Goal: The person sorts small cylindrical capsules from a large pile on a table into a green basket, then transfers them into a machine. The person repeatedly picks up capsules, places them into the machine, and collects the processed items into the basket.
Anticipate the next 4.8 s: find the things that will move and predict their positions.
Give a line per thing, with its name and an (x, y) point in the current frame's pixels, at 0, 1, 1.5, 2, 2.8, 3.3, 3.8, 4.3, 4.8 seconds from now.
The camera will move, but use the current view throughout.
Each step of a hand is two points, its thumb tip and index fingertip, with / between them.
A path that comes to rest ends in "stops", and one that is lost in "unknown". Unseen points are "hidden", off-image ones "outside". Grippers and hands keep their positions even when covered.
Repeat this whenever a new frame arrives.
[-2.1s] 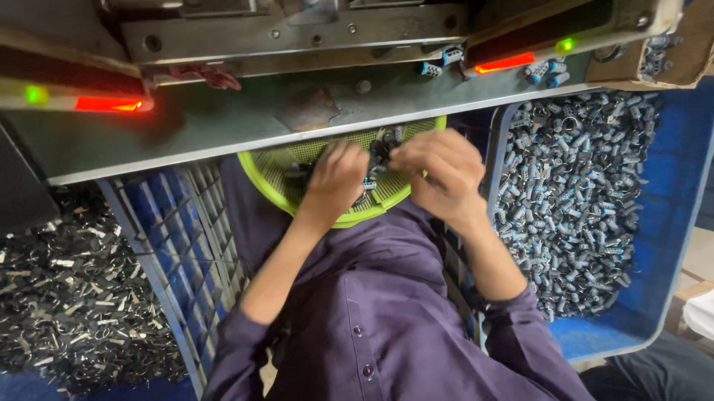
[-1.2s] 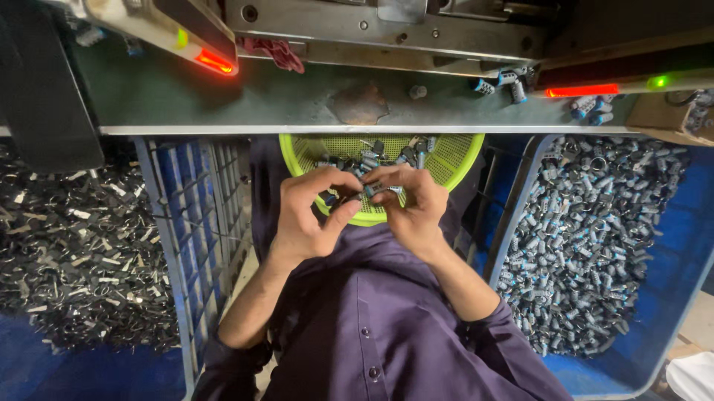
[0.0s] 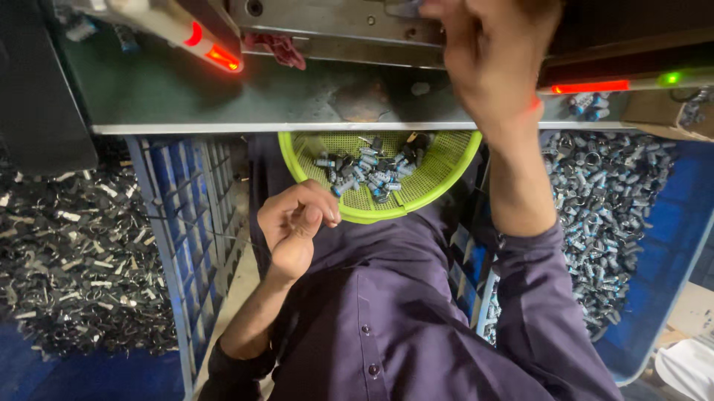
small grey and blue capsule: hidden hidden hidden (357, 178) (372, 185) hidden hidden hidden hidden
left hand: (311, 214)/(327, 215) (235, 308)/(238, 295) (378, 152)/(383, 148) (378, 183)/(373, 172) (358, 206)/(361, 196) (360, 208)/(362, 191) (400, 159)/(406, 149) (393, 185)/(391, 176) (385, 184)/(379, 169)
right hand: outside/(425, 3) (386, 165)/(403, 159) unknown

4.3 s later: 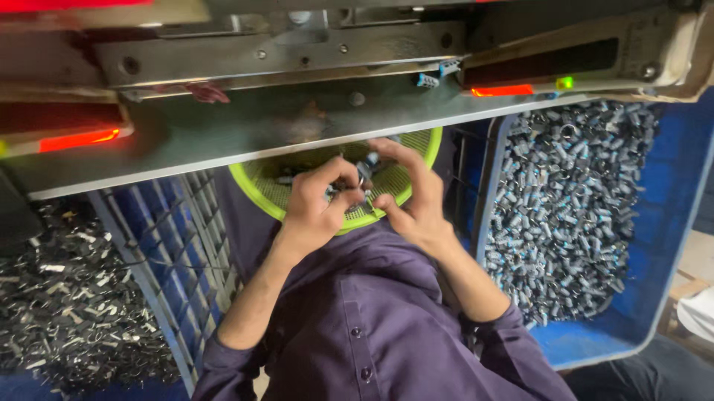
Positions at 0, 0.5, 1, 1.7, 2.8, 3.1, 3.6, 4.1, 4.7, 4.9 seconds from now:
small grey and blue capsule: (355, 187) (354, 190) (368, 137) outside hidden hidden hidden hidden hidden hidden
small grey and blue capsule: hidden hidden hidden hidden (315, 177) (337, 11) outside (290, 8) hidden hidden
left hand: (358, 193)/(354, 184) (341, 199)/(331, 184) (290, 207)/(286, 196) (275, 219)/(287, 225) (249, 277)/(243, 265) (270, 275)/(285, 251) (334, 169)/(318, 154) (374, 149)/(375, 143) (335, 204)/(330, 202) (312, 209)/(305, 201)
right hand: (374, 193)/(389, 156) (363, 189)/(379, 174) (372, 134)/(395, 123) (345, 158)/(343, 114) (321, 174)/(330, 162) (376, 47)/(368, 32) (350, 30)/outside (455, 149)/(449, 159) (353, 192)/(353, 175) (337, 186)/(340, 173)

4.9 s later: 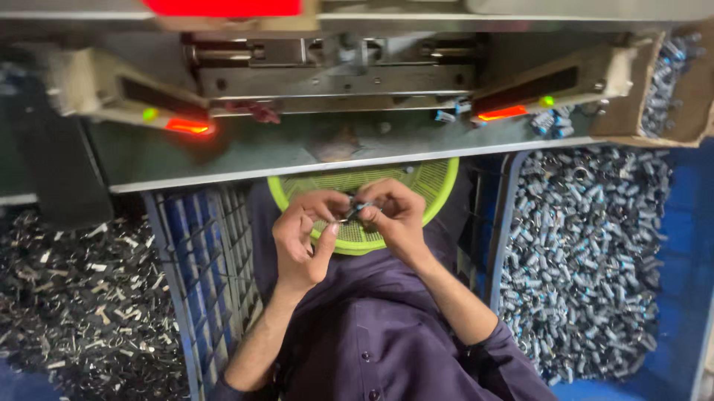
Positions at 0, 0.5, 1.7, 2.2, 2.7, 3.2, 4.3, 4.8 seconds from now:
small grey and blue capsule: (364, 207) (348, 207) hidden hidden hidden hidden hidden hidden
small grey and blue capsule: hidden hidden (395, 148) (371, 37) (370, 46) hidden hidden hidden
small grey and blue capsule: hidden hidden hidden hidden hidden (360, 193) (364, 48) (363, 58)
small grey and blue capsule: hidden hidden hidden hidden hidden hidden (289, 166) (318, 235)
left hand: (336, 225)/(331, 217) (325, 219)/(328, 210) (390, 197)/(394, 193) (393, 190)/(399, 184) (351, 208)/(346, 192) (351, 206)/(346, 200) (317, 151)/(293, 174) (334, 226)/(326, 218)
right hand: (360, 211)/(363, 199) (354, 215)/(362, 197) (405, 143)/(417, 142) (389, 37)/(379, 26) (367, 190)/(354, 180) (369, 193)/(376, 184) (381, 50)/(378, 46) (340, 227)/(334, 215)

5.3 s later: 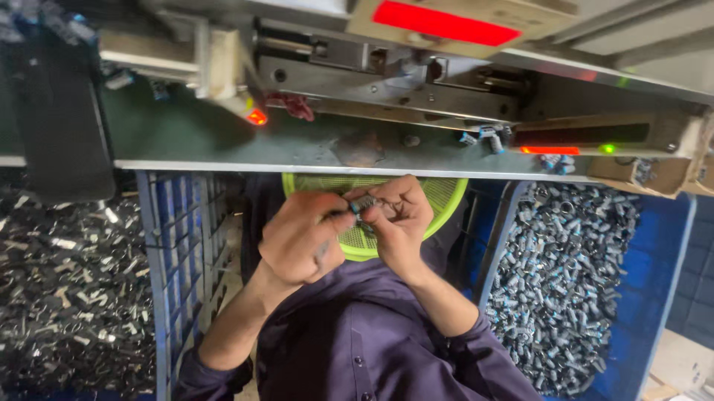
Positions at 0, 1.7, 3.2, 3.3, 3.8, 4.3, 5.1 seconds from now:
small grey and blue capsule: hidden hidden (390, 206) (403, 200) (426, 51) (415, 67) hidden
left hand: (342, 215)/(343, 212) (384, 217)/(385, 216) (321, 248)/(319, 251) (295, 234)/(299, 243) (342, 214)/(345, 215) (347, 227)/(348, 224) (336, 231)/(336, 224)
right hand: (364, 212)/(378, 198) (425, 72)/(418, 69) (385, 209)/(401, 198) (404, 196)/(420, 191) (429, 50)/(438, 44) (374, 239)/(387, 210) (385, 215)/(404, 194)

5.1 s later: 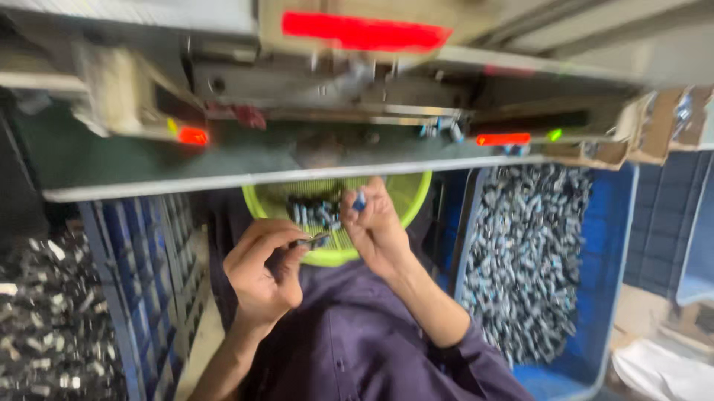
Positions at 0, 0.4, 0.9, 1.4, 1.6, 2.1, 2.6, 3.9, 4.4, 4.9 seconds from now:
green plastic mesh basket: (337, 215) (337, 215) (337, 215) (337, 215) (337, 215) (337, 215) (337, 215) (302, 184) (289, 190) (300, 195)
small grey and blue capsule: hidden (304, 199) (304, 213) (327, 215) (323, 215) (393, 130) hidden hidden hidden hidden
left hand: (302, 237)/(301, 230) (291, 227)/(308, 235) (296, 240)/(302, 243) (300, 230)/(304, 229) (300, 227)/(306, 227) (320, 239)/(320, 215) (323, 224)/(320, 202) (318, 250)/(333, 248) (335, 246)/(337, 239) (287, 269)/(300, 255)
right hand: (353, 213)/(370, 190) (385, 77)/(387, 70) (339, 207)/(329, 185) (331, 218)/(338, 203) (325, 221)/(334, 206) (398, 127)/(416, 127) (385, 131)/(393, 118) (332, 170)/(353, 158) (324, 174)/(344, 157) (339, 190)/(356, 185)

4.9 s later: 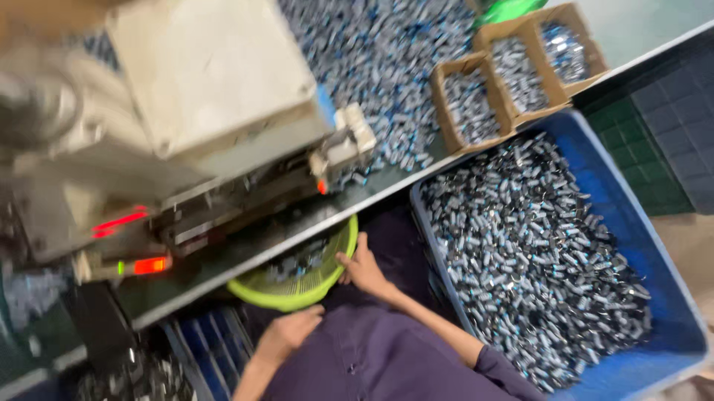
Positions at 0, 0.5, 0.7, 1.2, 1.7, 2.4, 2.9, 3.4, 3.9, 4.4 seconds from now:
small grey and blue capsule: hidden hidden hidden (321, 277) (320, 268) (319, 256) (335, 240) hidden hidden hidden
small grey and blue capsule: hidden hidden hidden hidden hidden hidden hidden (267, 248) (241, 291) (304, 263)
left hand: (316, 331)/(323, 316) (318, 278)/(301, 258) (317, 280)/(308, 274) (316, 279)/(307, 275) (312, 275)/(312, 266) (307, 264)/(303, 263) (244, 298)/(251, 286) (279, 234)/(271, 248) (261, 270)/(258, 275) (291, 270)/(287, 269)
right hand: (336, 252)/(349, 242) (344, 256)/(345, 234) (337, 276)/(329, 257) (328, 280)/(321, 263) (326, 267)/(324, 260) (326, 259)/(338, 246) (332, 242)/(340, 233) (286, 181)/(274, 182) (299, 257)/(284, 250) (312, 263)/(303, 254)

